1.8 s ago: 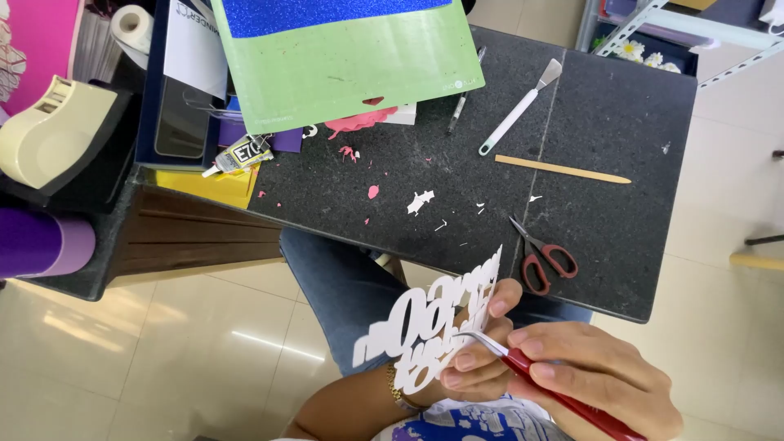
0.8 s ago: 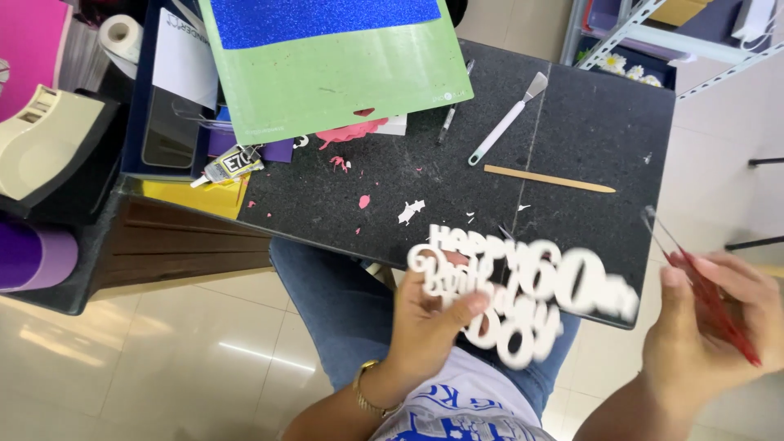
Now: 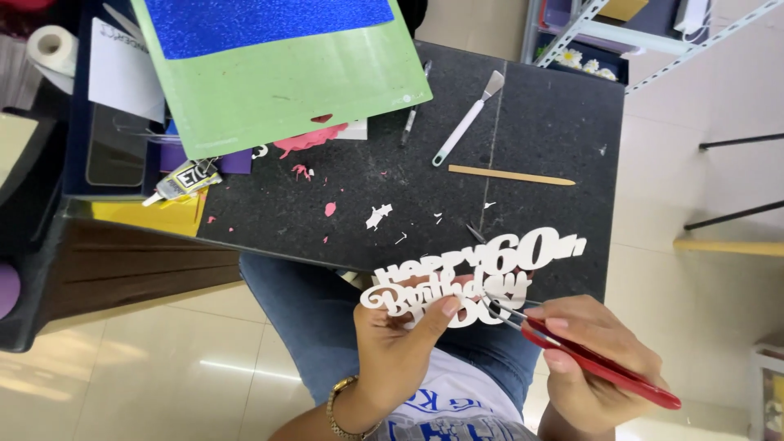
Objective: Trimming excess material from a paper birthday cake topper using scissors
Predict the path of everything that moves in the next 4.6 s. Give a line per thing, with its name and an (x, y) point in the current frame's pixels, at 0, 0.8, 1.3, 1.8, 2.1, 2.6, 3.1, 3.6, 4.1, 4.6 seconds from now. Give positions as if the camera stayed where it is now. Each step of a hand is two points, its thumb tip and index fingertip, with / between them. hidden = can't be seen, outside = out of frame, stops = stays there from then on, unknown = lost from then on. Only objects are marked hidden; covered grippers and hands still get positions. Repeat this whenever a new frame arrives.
white paper birthday cake topper: (466, 277) (410, 243) (416, 229) (418, 233) (428, 233) (575, 283) (585, 303) (570, 294) (520, 265) (540, 295)
red curved-tip tweezers: (581, 355) (542, 222) (548, 220) (548, 220) (558, 222) (614, 306) (570, 299) (571, 299) (664, 368) (572, 397)
left hand: (456, 298)/(460, 279) (394, 258)/(362, 220) (402, 263)/(366, 240) (410, 279)/(380, 248) (414, 283)/(387, 248) (500, 321)/(493, 277) (505, 334)/(497, 298) (496, 326)/(490, 293) (469, 307)/(455, 274) (483, 329)/(476, 313)
right hand: (545, 346)/(553, 320) (542, 232)/(542, 216) (502, 270)/(508, 257) (556, 233)/(569, 210) (549, 220)/(548, 214) (609, 315)/(584, 276) (577, 341)/(574, 281) (557, 347)/(552, 289) (628, 356)/(645, 319) (564, 398)/(605, 401)

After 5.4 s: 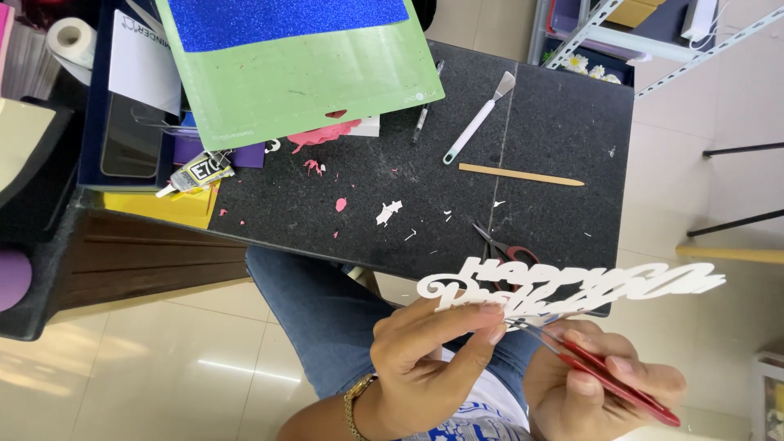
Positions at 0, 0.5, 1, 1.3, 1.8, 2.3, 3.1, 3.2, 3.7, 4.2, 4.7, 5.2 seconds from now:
white paper birthday cake topper: (556, 290) (552, 289) (556, 277) (555, 277) (552, 279) (508, 265) (525, 254) (501, 238) (513, 245) (505, 261) (431, 217) (458, 218)
red curved-tip tweezers: (598, 371) (597, 360) (604, 358) (601, 351) (594, 357) (620, 367) (675, 422) (656, 391) (653, 347) (588, 311) (573, 339) (592, 336)
left hand: (498, 322)/(492, 312) (498, 323)/(492, 313) (504, 328)/(494, 295) (505, 328)/(497, 298) (498, 327)/(488, 300) (456, 310)/(430, 280) (463, 319)/(465, 277) (437, 306)/(446, 265) (442, 308)/(425, 257) (479, 332)/(460, 279) (437, 258)/(439, 218) (451, 250)/(477, 229)
right hand: (582, 375)/(620, 368) (585, 364)/(619, 358) (594, 364)/(620, 353) (594, 361)/(619, 346) (585, 365)/(611, 355) (626, 386)/(641, 375) (690, 439)/(651, 418) (650, 382)/(639, 385) (632, 340)/(627, 335) (532, 298)/(535, 297) (610, 359)/(557, 309) (634, 355)/(571, 325)

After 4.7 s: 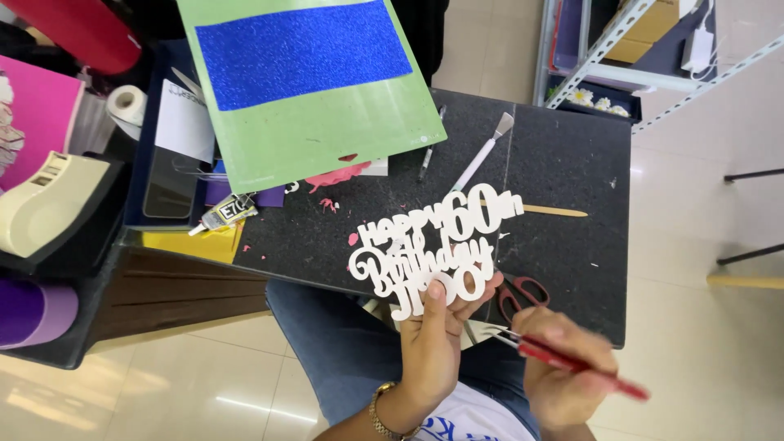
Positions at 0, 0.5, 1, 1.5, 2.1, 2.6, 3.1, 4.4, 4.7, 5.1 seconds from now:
white paper birthday cake topper: (431, 249) (458, 249) (473, 279) (475, 314) (473, 317) (453, 292) (485, 286) (479, 294) (478, 298) (484, 311)
red curved-tip tweezers: (566, 363) (588, 361) (615, 389) (596, 395) (586, 398) (638, 392) (621, 337) (678, 376) (676, 395) (587, 401)
left hand: (438, 287)/(440, 249) (451, 279)/(476, 259) (490, 316)/(490, 288) (490, 340)/(486, 315) (489, 343)/(483, 319) (479, 326)/(459, 296) (497, 330)/(501, 307) (498, 336)/(495, 305) (497, 336)/(495, 310) (506, 343)/(507, 329)
right hand: (601, 382)/(550, 334) (628, 380)/(568, 350) (602, 391)/(627, 379) (578, 381)/(607, 375) (567, 393)/(594, 380) (625, 396)/(637, 373) (590, 327)/(581, 309) (662, 352)/(625, 342) (727, 438)/(628, 360) (592, 427)/(558, 367)

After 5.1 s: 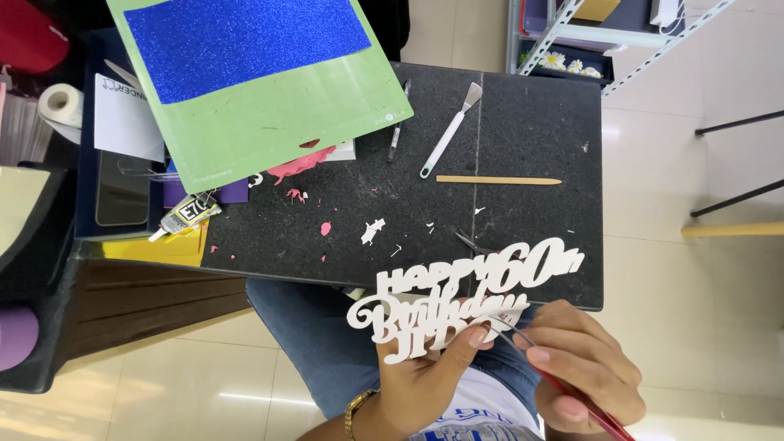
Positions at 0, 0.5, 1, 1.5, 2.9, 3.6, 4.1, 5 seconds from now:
white paper birthday cake topper: (456, 298) (455, 298) (446, 298) (452, 300) (455, 317) (447, 308) (450, 308) (444, 304)
red curved-tip tweezers: (561, 382) (560, 388) (601, 371) (590, 379) (551, 387) (576, 378) (538, 381) (515, 377)
left hand: (480, 329)/(480, 313) (477, 328)/(473, 309) (465, 322)/(458, 293) (474, 329)/(467, 293) (474, 341)/(473, 311) (466, 331)/(460, 303) (471, 332)/(465, 303) (463, 315)/(467, 293)
right hand: (566, 409)/(532, 349) (572, 417)/(540, 359) (624, 389)/(574, 344) (604, 403)/(590, 358) (541, 401)/(542, 357) (580, 402)/(562, 348) (527, 382)/(533, 355) (508, 374)/(518, 351)

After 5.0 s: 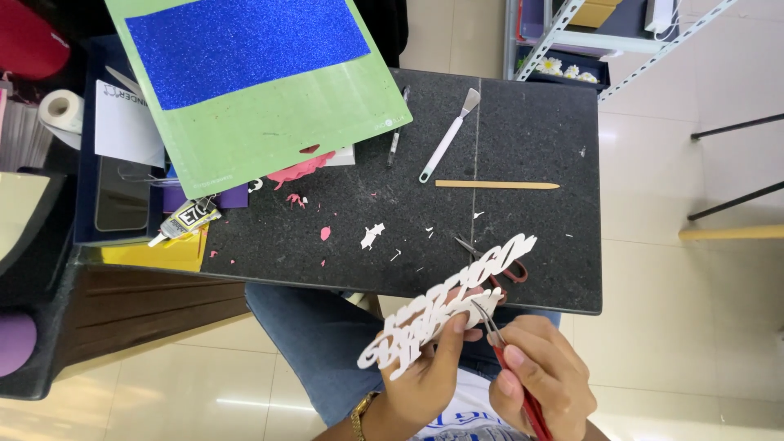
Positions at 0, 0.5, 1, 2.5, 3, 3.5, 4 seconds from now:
white paper birthday cake topper: (443, 307) (442, 283) (466, 291) (449, 291) (454, 300) (455, 301) (452, 312)
red curved-tip tweezers: (514, 380) (602, 355) (548, 326) (612, 340) (594, 328) (600, 331) (600, 338)
left hand: (463, 319)/(467, 297) (461, 315)/(475, 304) (477, 322)/(461, 296) (462, 317)/(459, 300) (465, 328)/(457, 299) (467, 330)/(460, 301) (466, 340)/(463, 310)
right hand: (508, 377)/(517, 354) (632, 342)/(578, 336) (510, 323)/(496, 298) (615, 348)/(591, 321) (574, 323)/(577, 312) (575, 325)/(582, 316) (578, 336)/(585, 324)

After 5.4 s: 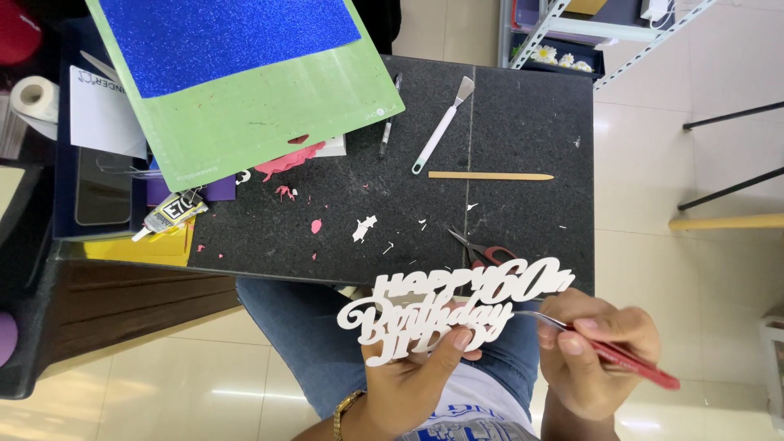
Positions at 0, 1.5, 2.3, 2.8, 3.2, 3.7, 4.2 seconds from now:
white paper birthday cake topper: (448, 309) (461, 316) (469, 297) (470, 311) (471, 314) (470, 313) (463, 308)
red curved-tip tweezers: (598, 347) (566, 382) (555, 414) (572, 387) (569, 387) (549, 402) (566, 389)
left hand: (463, 338)/(458, 307) (472, 341)/(474, 328) (474, 323)/(472, 324) (482, 336)/(480, 322) (478, 335)/(478, 335) (474, 333)/(474, 325) (473, 333)/(471, 320)
right hand: (563, 338)/(582, 332) (515, 375)/(550, 358) (506, 402)/(535, 397) (523, 383)/(555, 363) (520, 376)/(549, 363) (500, 387)/(530, 384) (517, 385)/(550, 362)

